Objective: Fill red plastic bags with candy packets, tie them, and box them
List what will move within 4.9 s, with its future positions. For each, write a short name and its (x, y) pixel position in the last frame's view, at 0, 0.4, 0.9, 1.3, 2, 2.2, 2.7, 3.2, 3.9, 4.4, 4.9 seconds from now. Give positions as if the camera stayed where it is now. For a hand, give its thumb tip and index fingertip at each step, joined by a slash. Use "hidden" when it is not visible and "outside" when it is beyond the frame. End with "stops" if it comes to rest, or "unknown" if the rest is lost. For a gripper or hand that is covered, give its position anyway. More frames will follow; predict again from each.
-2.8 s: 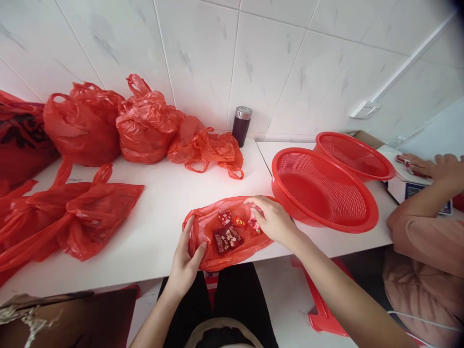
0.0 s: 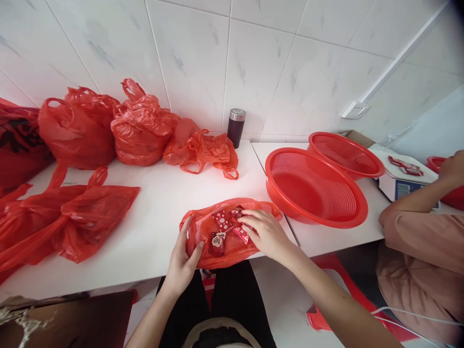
red plastic bag with candy: hidden (226, 231) (227, 231) (229, 233) (229, 239) (242, 225) (229, 246) (202, 279) (187, 222) (198, 244) (198, 201)
right hand: (244, 229)/(236, 222) (220, 248)/(218, 218) (269, 226)/(265, 218) (274, 223)/(270, 214) (284, 217)/(281, 216) (335, 167)/(328, 162) (326, 162)/(308, 155) (158, 138)/(168, 136) (192, 182)/(188, 183) (197, 177)/(184, 179) (228, 159)/(232, 171)

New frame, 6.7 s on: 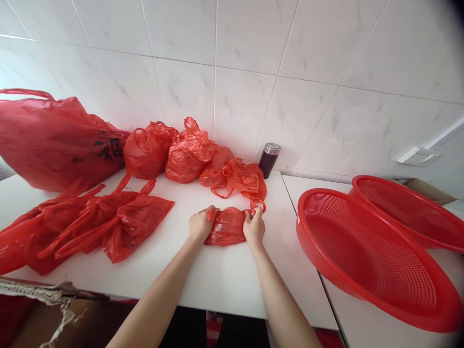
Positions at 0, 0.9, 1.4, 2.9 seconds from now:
red plastic bag with candy: (227, 226) (226, 233) (226, 232) (208, 243)
left hand: (216, 209)/(215, 217) (217, 223)/(221, 219) (214, 220)/(216, 216) (194, 224)/(195, 231)
right hand: (248, 212)/(250, 212) (240, 219)/(244, 212) (241, 218)/(247, 215) (236, 217)/(242, 225)

